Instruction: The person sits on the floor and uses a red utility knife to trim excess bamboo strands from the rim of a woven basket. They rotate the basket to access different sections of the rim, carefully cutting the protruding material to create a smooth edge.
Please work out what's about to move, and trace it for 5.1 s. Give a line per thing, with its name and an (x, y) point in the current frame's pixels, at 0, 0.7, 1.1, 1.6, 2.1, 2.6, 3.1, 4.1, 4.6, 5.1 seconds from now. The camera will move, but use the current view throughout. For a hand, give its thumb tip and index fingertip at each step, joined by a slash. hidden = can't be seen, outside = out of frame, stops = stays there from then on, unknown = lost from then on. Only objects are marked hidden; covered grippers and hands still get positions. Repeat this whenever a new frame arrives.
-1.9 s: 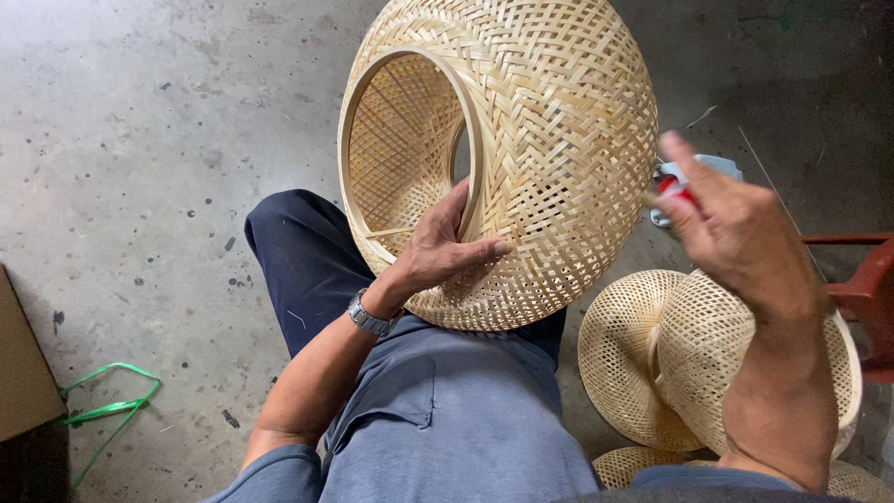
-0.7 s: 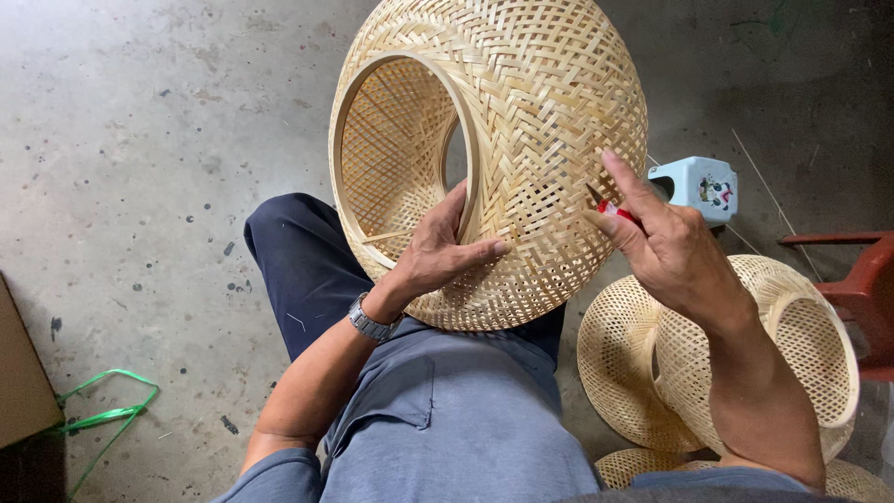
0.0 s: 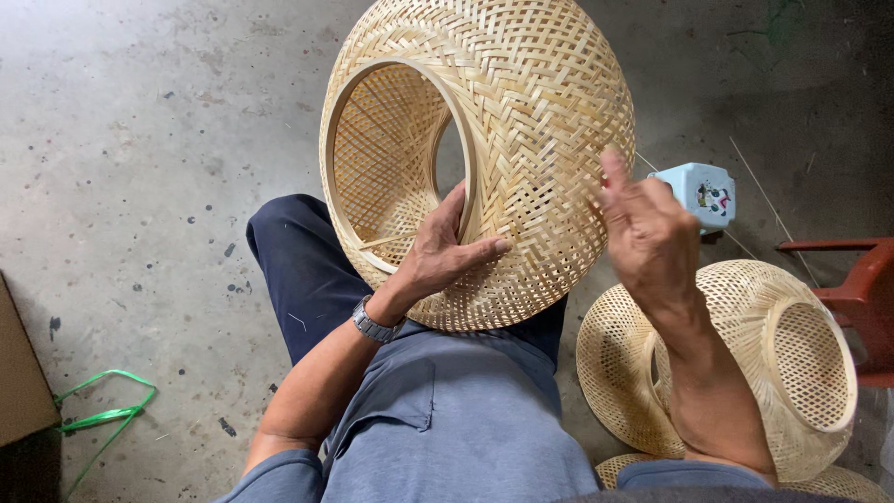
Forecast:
woven bamboo basket: (483, 161) (489, 145) (495, 135) (491, 141) (482, 145) (475, 141) (471, 144) (478, 149) stops
red knife with wooden handle: (610, 197) (695, 163) (688, 154) (656, 156) (634, 204) (591, 273) (589, 292) (576, 213) (594, 207) (572, 202)
left hand: (506, 245)/(495, 176) (517, 255)/(502, 168) (498, 296)/(509, 224) (428, 191)/(453, 168) (409, 43)/(465, 32) (475, 86)/(482, 84) (447, 107)/(472, 110) (461, 148)/(514, 137) (463, 151)/(519, 142) (458, 149)/(512, 137)
right hand: (593, 198)/(592, 163) (677, 144)/(701, 114) (646, 180)/(694, 83) (585, 188)/(635, 101) (565, 224)/(625, 152) (564, 249)/(587, 219) (604, 265)/(587, 256) (566, 231)/(580, 179) (558, 230)/(542, 185) (569, 219)/(557, 164)

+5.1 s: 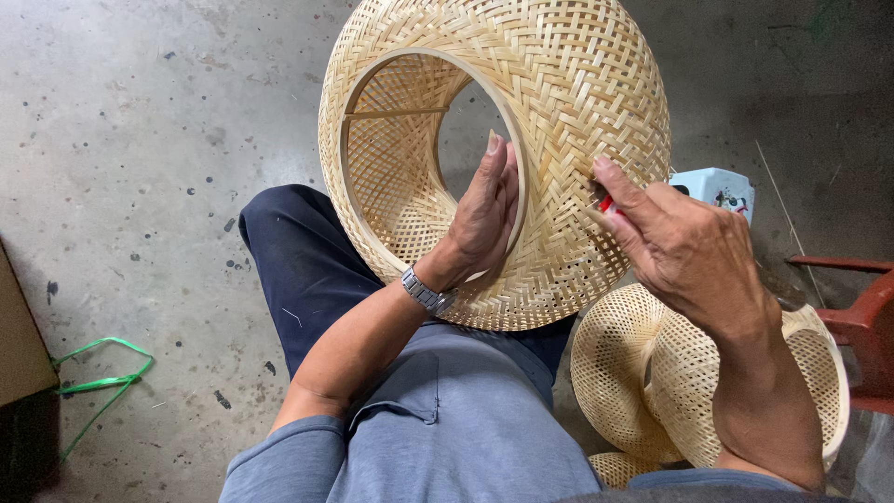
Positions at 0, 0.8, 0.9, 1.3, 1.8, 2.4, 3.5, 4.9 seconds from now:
red knife with wooden handle: (609, 205) (626, 206) (630, 207) (595, 213) (624, 212) (637, 193) (617, 209) (590, 221)
left hand: (493, 140)/(547, 130) (491, 139)/(552, 133) (490, 139)/(551, 133) (490, 142)/(547, 133) (493, 141)/(553, 133) (551, 177)/(552, 133) (556, 181)/(557, 128) (483, 122)/(546, 111)
right hand: (603, 223)/(598, 165) (590, 229)/(573, 184) (591, 226)/(575, 181) (591, 235)/(584, 171) (585, 234)/(572, 188) (601, 191)/(595, 147) (604, 228)/(616, 147) (581, 242)/(586, 166)

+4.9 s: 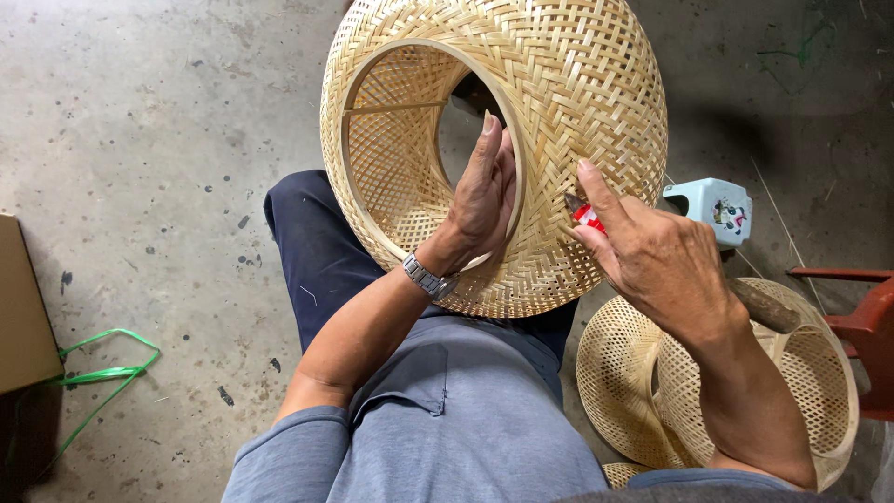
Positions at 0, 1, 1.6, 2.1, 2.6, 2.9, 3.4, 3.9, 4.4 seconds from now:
woven bamboo basket: (517, 140) (544, 117) (576, 97) (544, 130) (543, 150) (531, 152) (545, 148) (543, 141) (553, 135)
red knife with wooden handle: (588, 217) (592, 160) (588, 170) (658, 225) (617, 238) (622, 229) (644, 194) (652, 168) (648, 205)
left hand: (486, 120)/(547, 113) (506, 137)/(551, 112) (518, 50)/(555, 39) (532, 79)/(555, 51) (538, 118)/(527, 60) (507, 106)/(543, 93) (524, 123)/(556, 121) (564, 151)/(572, 103) (571, 202)/(587, 147)
right hand: (579, 238)/(584, 163) (563, 155)/(602, 150) (571, 179)/(607, 173) (631, 230)/(659, 172) (602, 253)/(625, 192) (600, 243)/(629, 173) (618, 205)/(649, 135) (637, 195)/(647, 125) (647, 227)/(660, 199)

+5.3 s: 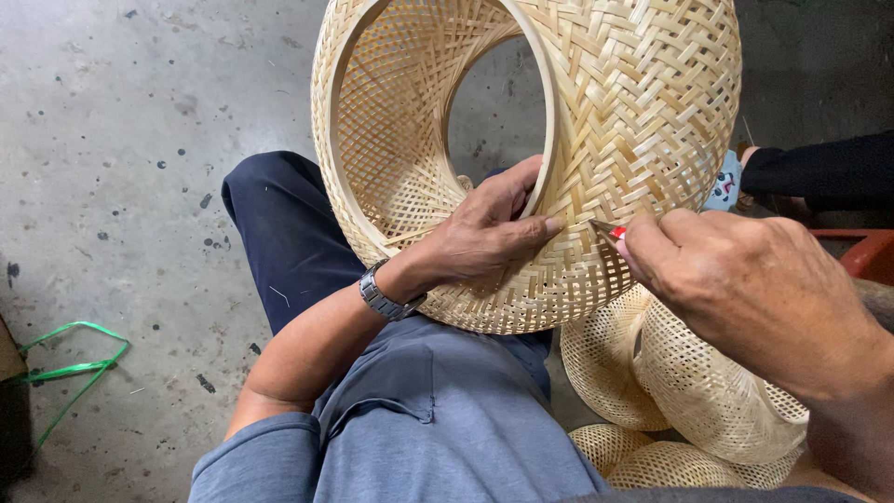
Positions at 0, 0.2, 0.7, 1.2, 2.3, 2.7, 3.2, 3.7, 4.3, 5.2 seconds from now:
woven bamboo basket: (553, 133) (554, 133) (555, 130) (547, 131) (523, 114) (527, 114) (543, 26) (593, 36) (539, 74) (543, 111)
red knife with wooden handle: (617, 233) (617, 235) (613, 233) (603, 228) (653, 227) (661, 220) (578, 86) (632, 111) (614, 169) (604, 203)
left hand: (561, 221)/(585, 174) (562, 223)/(583, 172) (558, 227)/(582, 179) (554, 218)/(577, 166) (507, 87)/(549, 68) (520, 85)/(555, 84) (596, 171)/(609, 190) (495, 17)/outside (525, 73)/(568, 57) (530, 98)/(560, 115)
right hand: (640, 255)/(656, 229) (633, 264)/(654, 240) (652, 255)/(662, 227) (630, 239)/(649, 237) (633, 215)/(660, 171) (618, 197)/(649, 163) (575, 106)/(606, 91) (632, 117)/(654, 111) (606, 192)/(613, 111) (578, 222)/(554, 169)

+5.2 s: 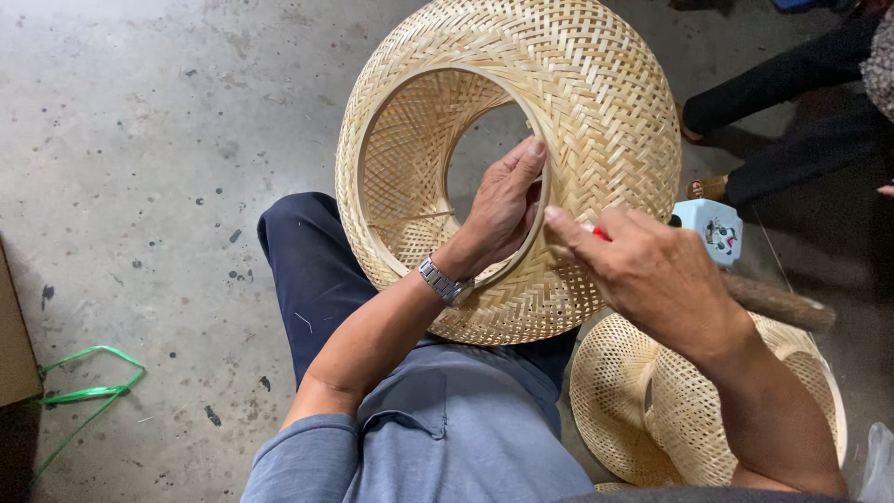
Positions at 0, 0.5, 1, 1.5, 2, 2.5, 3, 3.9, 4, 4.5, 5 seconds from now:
woven bamboo basket: (545, 156) (551, 156) (553, 156) (552, 163) (556, 170) (585, 163) (593, 178) (595, 183) (596, 184) (598, 190) (600, 190)
red knife with wooden handle: (599, 233) (800, 275) (618, 200) (589, 240) (741, 209) (734, 230) (696, 252) (656, 283) (657, 281) (653, 281) (647, 280)
left hand: (533, 145)/(560, 160) (542, 146)/(574, 148) (547, 146)/(574, 159) (542, 151)/(571, 152) (544, 156)/(573, 151) (595, 203)/(611, 187) (611, 243)/(617, 225) (609, 266)/(607, 253) (610, 270)/(607, 253) (612, 278)/(596, 265) (612, 276)/(590, 269)
right hand: (578, 249)/(556, 204) (599, 215)/(583, 161) (597, 218)/(575, 171) (587, 247)/(562, 210) (726, 204)/(749, 186) (713, 248)/(726, 219) (676, 262)/(695, 207) (677, 312)/(686, 271) (678, 310)/(685, 268) (689, 313)/(680, 267) (693, 308)/(691, 280)

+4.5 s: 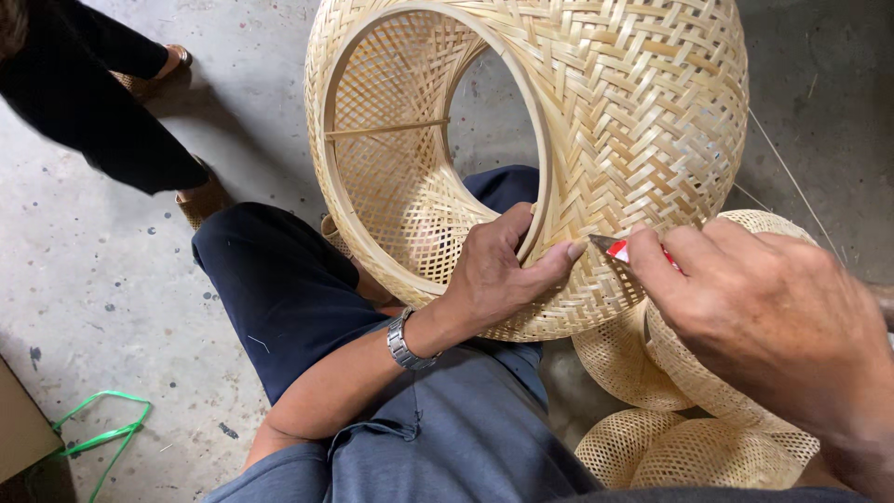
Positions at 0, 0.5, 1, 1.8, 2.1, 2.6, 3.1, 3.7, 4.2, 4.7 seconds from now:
woven bamboo basket: (548, 147) (550, 147) (532, 147) (535, 145) (537, 144) (540, 145) (529, 145) (528, 147) stops
red knife with wooden handle: (620, 250) (615, 247) (605, 243) (599, 247) (601, 246) (601, 246) (625, 224) (602, 247) (584, 243) (586, 250)
left hand: (575, 250)/(559, 234) (575, 248)/(552, 240) (563, 238)/(554, 222) (564, 242)/(544, 236) (565, 242)/(547, 240) (568, 241)/(556, 229) (559, 240)/(540, 240) (557, 243)/(537, 239) stops
right hand: (664, 283)/(650, 230) (670, 274)/(665, 242) (656, 260)/(633, 229) (655, 270)/(630, 228) (651, 268)/(625, 230) (644, 264)/(627, 225) (647, 244)/(652, 221) (637, 267)/(630, 226) (615, 253)/(616, 219) (631, 268)/(606, 226)

